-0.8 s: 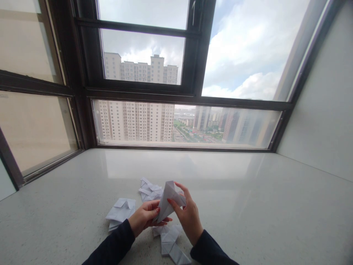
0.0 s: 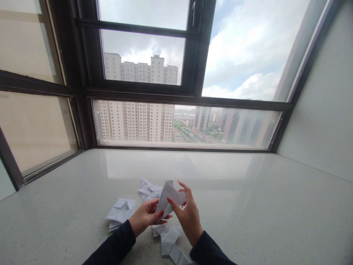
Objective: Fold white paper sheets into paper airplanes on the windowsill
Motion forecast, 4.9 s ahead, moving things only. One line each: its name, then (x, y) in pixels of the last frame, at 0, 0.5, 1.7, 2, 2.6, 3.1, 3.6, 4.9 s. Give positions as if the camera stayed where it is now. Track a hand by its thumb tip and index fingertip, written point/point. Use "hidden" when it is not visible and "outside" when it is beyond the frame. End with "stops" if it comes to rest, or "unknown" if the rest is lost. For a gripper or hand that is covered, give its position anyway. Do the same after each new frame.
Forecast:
left hand: (165, 214)/(169, 203) (164, 210)/(167, 196) (162, 206)/(165, 193) (161, 202)/(166, 194) (159, 198)/(162, 194) (161, 204)/(162, 192) (162, 203)/(165, 197) (166, 208)/(170, 199)
right hand: (172, 199)/(179, 184) (173, 195)/(172, 199) (175, 195)/(176, 196) (174, 195)/(175, 196) (174, 195)/(175, 195) (176, 194)/(176, 194) (174, 196)/(175, 195) (173, 196)/(177, 192)

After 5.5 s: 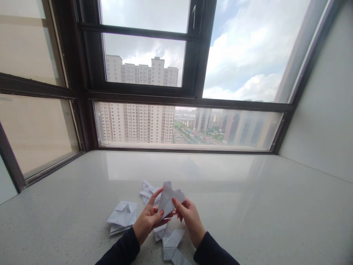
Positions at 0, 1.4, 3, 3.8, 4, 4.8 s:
bunch of triangular white paper airplanes: (169, 199) (168, 198) (197, 184) (196, 184) (196, 183) (193, 182)
left hand: (167, 211)/(162, 190) (169, 214)/(169, 212) (158, 218)/(169, 210) (160, 218)/(170, 210) (159, 218)/(169, 213) (158, 217)/(166, 217)
right hand: (173, 200)/(174, 207) (171, 203)/(172, 211) (201, 183)/(205, 183) (201, 184)/(206, 182) (201, 183)/(205, 181) (201, 180)/(194, 175)

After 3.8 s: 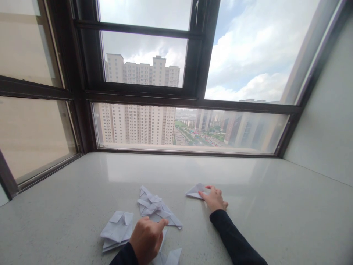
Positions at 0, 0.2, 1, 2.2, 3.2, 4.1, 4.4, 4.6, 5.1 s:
long trapezoid folded white paper: (172, 219) (172, 219) (172, 219) (172, 219) (165, 215) (169, 202) stops
left hand: (157, 233)/(168, 223) (157, 232)/(167, 226) (155, 232)/(164, 232) (156, 232)/(164, 233) stops
right hand: (202, 191)/(207, 189) (203, 191)/(206, 189) (202, 189)/(194, 182) (203, 192)/(194, 186) (182, 223)/(180, 222) (178, 216)/(178, 218) stops

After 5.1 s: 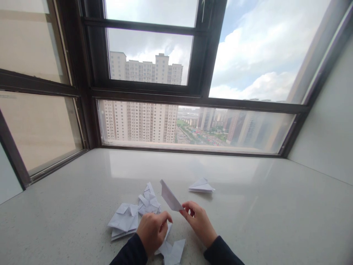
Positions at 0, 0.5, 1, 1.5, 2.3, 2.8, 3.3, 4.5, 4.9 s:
long trapezoid folded white paper: (171, 197) (168, 206) (172, 200) (175, 205) (173, 203) (173, 203) (172, 202) (174, 199) (169, 204)
long trapezoid folded white paper: hidden hidden hidden (154, 211) (154, 211) (154, 211) (157, 210) (152, 200) (157, 192)
left hand: (163, 224)/(171, 227) (162, 223)/(169, 226) (159, 218)/(165, 224) (134, 192)/(136, 192) (136, 196)/(140, 190) (148, 208)/(142, 194) (147, 205)/(147, 192) (141, 190)/(138, 186) (142, 193)/(140, 187)
right hand: (181, 210)/(180, 212) (181, 207)/(181, 212) (186, 201)/(183, 205) (188, 200)/(187, 209) (188, 200)/(185, 206) (187, 201)/(184, 207) (187, 201)/(184, 206) (191, 201)/(188, 206) (186, 203)/(183, 208)

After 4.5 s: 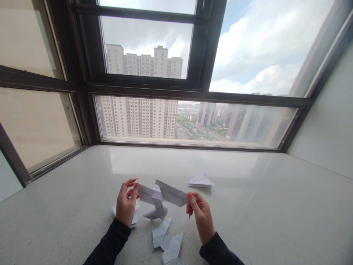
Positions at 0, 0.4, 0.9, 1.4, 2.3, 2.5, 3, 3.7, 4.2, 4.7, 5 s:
long trapezoid folded white paper: (173, 194) (168, 199) (168, 200) (168, 200) (171, 202) (171, 202) (175, 194) (175, 195) (175, 194) (171, 196) (172, 194)
long trapezoid folded white paper: (151, 195) (156, 187) (166, 198) (167, 199) (169, 200) (170, 200) (174, 194) (174, 194) (175, 193) (171, 195) (172, 193)
long trapezoid folded white paper: (148, 190) (148, 190) (148, 190) (148, 190) (148, 190) (148, 190) (152, 195) (145, 191) (147, 183) (165, 208) (165, 204)
square folded white paper: (125, 211) (125, 211) (125, 211) (125, 211) (125, 211) (125, 211) (119, 207) (111, 214) stops
left hand: (139, 186)/(137, 181) (141, 189)/(139, 183) (159, 202)/(159, 190) (162, 202)/(147, 181) (163, 205)/(166, 197) (162, 205)/(168, 198) (145, 203)/(149, 194) (138, 199)/(137, 189) (140, 191)/(142, 189) (163, 207)/(163, 201) (163, 203)/(163, 198)
right hand: (189, 196)/(186, 200) (185, 198)/(181, 203) (184, 197)/(182, 200) (184, 197)/(181, 201) (180, 202)/(178, 203) (180, 201)/(180, 203) (184, 198)/(184, 199) stops

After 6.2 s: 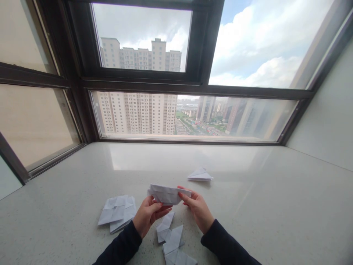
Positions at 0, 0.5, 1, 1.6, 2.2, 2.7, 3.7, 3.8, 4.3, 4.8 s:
long trapezoid folded white paper: (168, 194) (169, 197) (167, 197) (171, 199) (200, 190) (201, 189) (201, 188) (201, 188) (205, 188) (205, 188)
long trapezoid folded white paper: (168, 194) (169, 196) (167, 196) (171, 197) (200, 189) (201, 188) (201, 188) (201, 188) (205, 188) (205, 188)
long trapezoid folded white paper: (167, 196) (167, 198) (166, 198) (170, 199) (200, 191) (201, 189) (201, 189) (201, 189) (205, 190) (205, 190)
small folded white paper piece: (155, 205) (155, 205) (155, 205) (155, 205) (155, 205) (155, 205) (155, 205) (155, 205) (157, 204) (171, 199)
left hand: (164, 204)/(165, 197) (164, 199)/(166, 194) (161, 193)/(165, 193) (164, 198)/(166, 196) (161, 198)/(162, 194) (161, 198)/(162, 194) (155, 193)/(156, 188) (154, 192)/(156, 187) (159, 211)/(162, 197) (164, 210)/(174, 202)
right hand: (180, 193)/(178, 188) (179, 196)/(176, 195) (179, 194)/(179, 186) (182, 194)/(185, 197) (210, 187)/(213, 190) (212, 186)/(212, 187) (213, 184)/(212, 178) (213, 183)/(212, 176) (187, 189)/(183, 187) (178, 193)/(175, 202)

